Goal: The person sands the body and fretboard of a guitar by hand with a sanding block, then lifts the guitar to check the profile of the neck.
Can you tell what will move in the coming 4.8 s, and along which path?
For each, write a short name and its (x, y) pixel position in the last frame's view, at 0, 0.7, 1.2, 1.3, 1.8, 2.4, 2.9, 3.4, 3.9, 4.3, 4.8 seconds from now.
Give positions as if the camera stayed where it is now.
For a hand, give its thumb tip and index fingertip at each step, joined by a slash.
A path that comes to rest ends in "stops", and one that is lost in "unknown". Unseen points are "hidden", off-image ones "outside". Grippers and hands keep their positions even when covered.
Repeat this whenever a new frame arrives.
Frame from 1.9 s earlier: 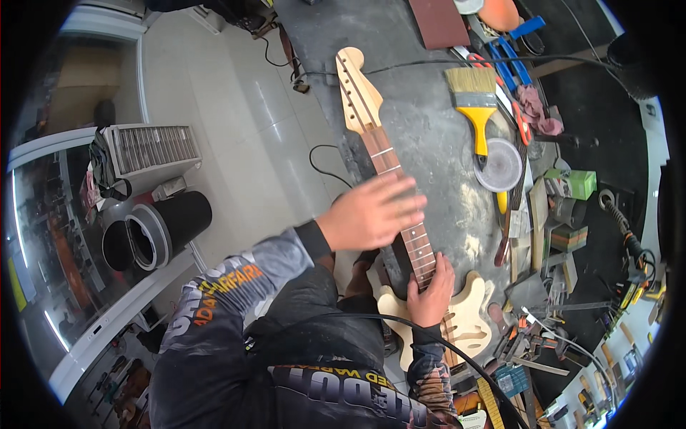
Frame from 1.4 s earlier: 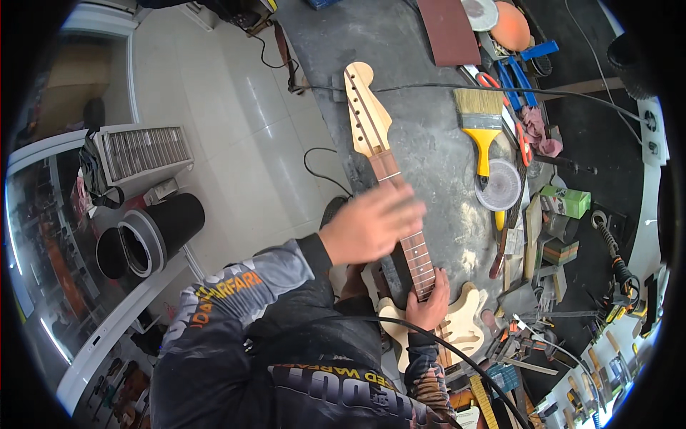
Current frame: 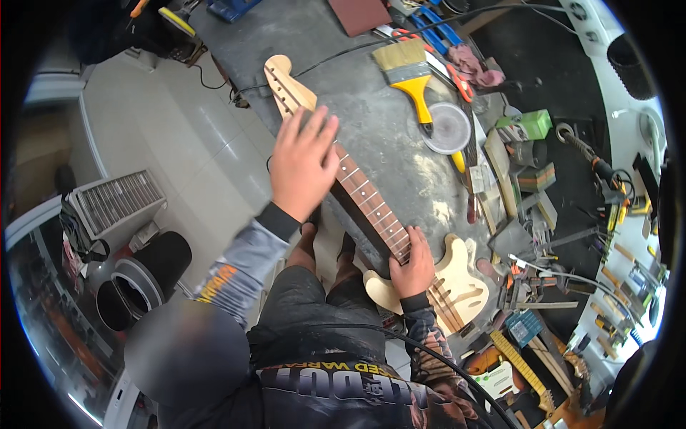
grey sanding block: hidden hidden hidden hidden hidden hidden hidden (428, 287) (433, 295) (436, 302) (422, 266)
unfinished wooden electric guitar: (401, 249) (420, 270) (428, 281) (426, 280) (426, 279) (427, 280) (428, 279) (435, 283) (433, 279) (440, 282) (447, 288)
left hand: (340, 162)/(349, 135) (363, 184)/(379, 150) (369, 195)/(371, 145) (347, 148)/(329, 103) (365, 147)/(348, 109) (367, 159)/(348, 127) (389, 214)/(382, 184) (427, 285)/(434, 260) (430, 297)/(442, 272) (433, 308)/(447, 286) (429, 285)/(439, 262)
right hand: (397, 258)/(411, 227) (400, 268)/(422, 241) (409, 297)/(433, 275) (410, 298)/(433, 277) (411, 306)/(430, 285) (409, 306)/(428, 284) (409, 309)/(427, 287) stops

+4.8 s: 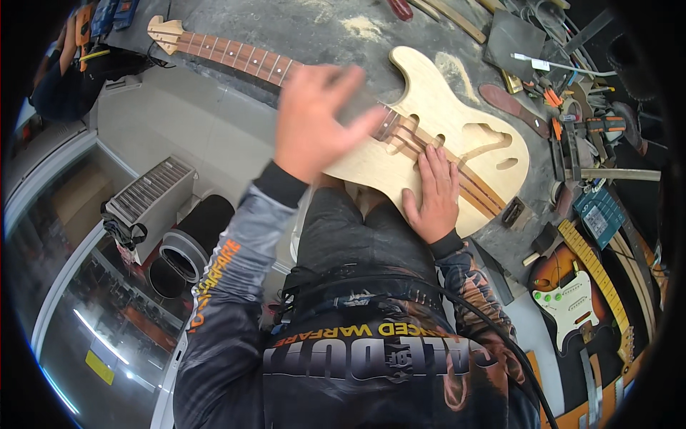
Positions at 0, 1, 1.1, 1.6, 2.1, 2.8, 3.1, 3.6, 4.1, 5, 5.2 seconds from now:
grey sanding block: (357, 104) (366, 124) (374, 148) (394, 112) (356, 106) (342, 103) (368, 114) (351, 96) (400, 118) (283, 60) (207, 39)
unfinished wooden electric guitar: (396, 119) (407, 123) (407, 123) (412, 126) (399, 118) (404, 121) (409, 127) (394, 123) (395, 128) (366, 117) (353, 111)
left hand: (391, 133)/(381, 90) (350, 111)/(355, 112) (340, 128)/(356, 131) (378, 136)/(401, 111) (348, 133)/(369, 107) (346, 121)/(361, 93) (363, 128)/(378, 100) (357, 118)/(372, 90) (394, 144)/(412, 123) (295, 90)/(305, 61) (233, 54)/(236, 29)

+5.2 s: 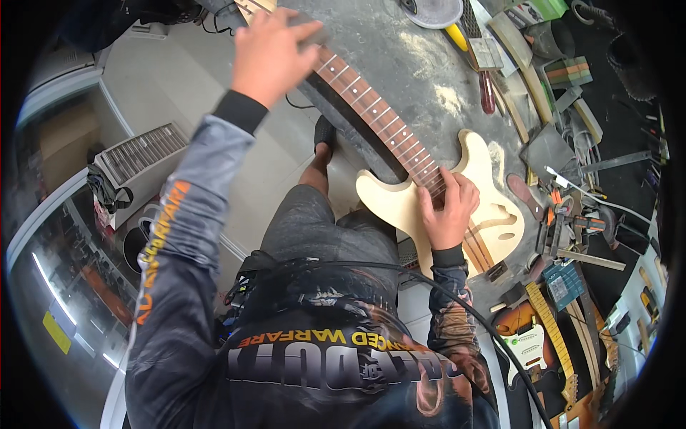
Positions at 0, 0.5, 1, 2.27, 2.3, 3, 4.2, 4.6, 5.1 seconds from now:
grey sanding block: (308, 34) (268, 11) (208, 41) (419, 152) (408, 136) hidden hidden hidden (449, 192)
unfinished wooden electric guitar: (426, 174) (410, 154) (416, 151) (427, 179) (425, 177) (453, 193) (441, 186) (444, 187) (449, 193)
left hand: (329, 64)/(341, 41) (272, 27)/(279, 3) (220, 44)/(213, 23) (414, 170)/(433, 155) (411, 163)/(430, 146) (426, 195)/(440, 183) (356, 108)/(376, 94) (368, 125)/(386, 111) (436, 216)/(457, 208)
right hand: (423, 193)/(445, 169) (406, 168)/(425, 143) (293, 46)/(307, 30) (432, 219)/(459, 202) (432, 219)/(460, 202) (438, 220)/(465, 202) (447, 219)/(473, 202) (448, 221)/(474, 203) (438, 221)/(465, 205)

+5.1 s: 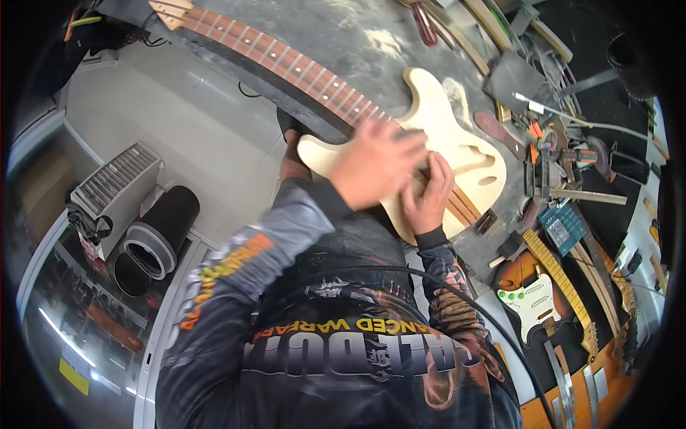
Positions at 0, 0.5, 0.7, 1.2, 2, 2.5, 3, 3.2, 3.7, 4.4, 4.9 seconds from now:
grey sanding block: (407, 142) (303, 69) (333, 84) (396, 124) (397, 130) (177, 50) (272, 68) (194, 33) (212, 33) (253, 109) (220, 46)
unfinished wooden electric guitar: (413, 145) (383, 129) (400, 144) (411, 148) (409, 153) (362, 118) (334, 94) (332, 91) (332, 90) (352, 128) (381, 126)
left hand: (399, 171)/(420, 157) (384, 157)/(409, 143) (384, 149)/(399, 133) (382, 131)/(396, 113) (383, 141)/(401, 126) (182, 38)/(169, 26) (266, 55)/(249, 53) (196, 27)/(191, 38) (229, 24)/(209, 39) (239, 130)/(235, 68) (215, 63)/(247, 33)
right hand: (408, 178)/(433, 154) (415, 179)/(439, 156) (416, 177)/(441, 154) (417, 180)/(439, 157) (420, 181)/(439, 156) (377, 130)/(386, 92) (354, 93)/(349, 60) (358, 92)/(348, 63) (356, 91)/(346, 63) (269, 110)/(279, 93) (373, 154)/(404, 153)

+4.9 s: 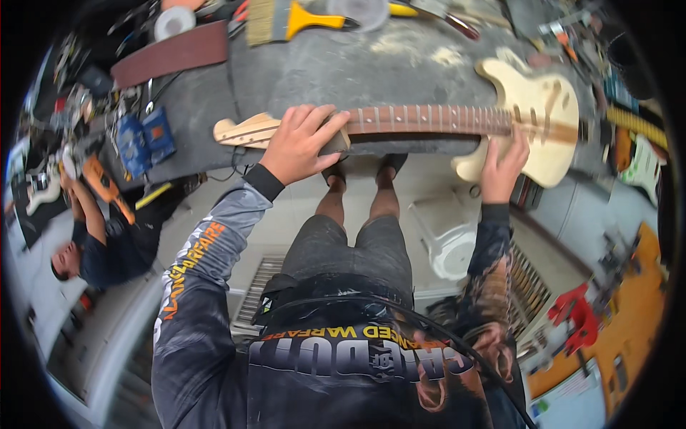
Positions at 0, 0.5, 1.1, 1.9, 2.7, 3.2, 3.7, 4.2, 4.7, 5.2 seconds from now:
grey sanding block: (333, 139) (401, 143) (403, 141) (316, 137) (385, 136) (350, 136) (352, 134) (354, 131) (444, 129) (464, 129)
unfinished wooden electric guitar: (493, 121) (504, 128) (501, 125) (501, 126) (504, 128) (504, 127) (494, 156) (498, 129) (502, 131) (507, 133)
left hand: (337, 155)/(352, 117) (397, 155)/(416, 125) (395, 155)/(414, 125) (319, 149)/(336, 123) (379, 145)/(397, 123) (353, 148)/(372, 121) (497, 141)/(513, 121) (353, 141)/(371, 119) (436, 140)/(456, 114) (459, 137)/(477, 117)
right hand: (494, 142)/(512, 127) (492, 149)/(508, 136) (492, 150)/(505, 133) (493, 150)/(506, 134) (492, 149)/(507, 136) (500, 159)/(520, 152) (488, 153)/(491, 160) (475, 154)/(467, 145) (479, 155)/(471, 144) (473, 151)/(468, 142)

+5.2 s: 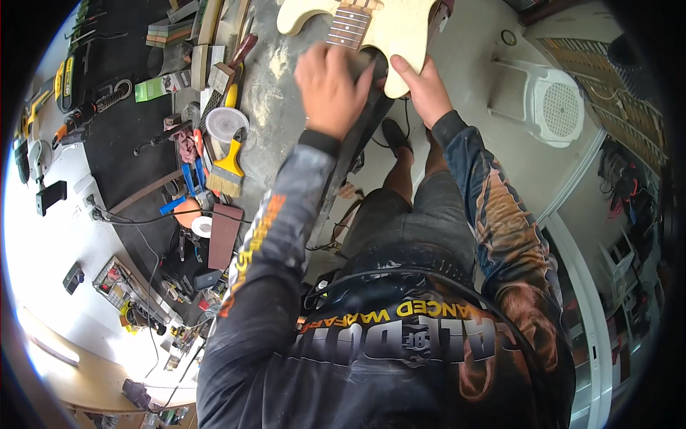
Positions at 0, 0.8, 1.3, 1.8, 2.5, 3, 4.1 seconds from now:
grey sanding block: (356, 64) (356, 22) (344, 41) (339, 67) (362, 27) (356, 38) (364, 17)
unfinished wooden electric guitar: (349, 27) (368, 24) (344, 25) (340, 33) (368, 30) (366, 29) (390, 26)
left hand: (367, 70)/(341, 49) (366, 36)/(357, 11) (353, 49)/(351, 25) (346, 72)/(351, 48) (361, 48)/(368, 23) (359, 53)/(366, 30) (363, 35)/(353, 15)

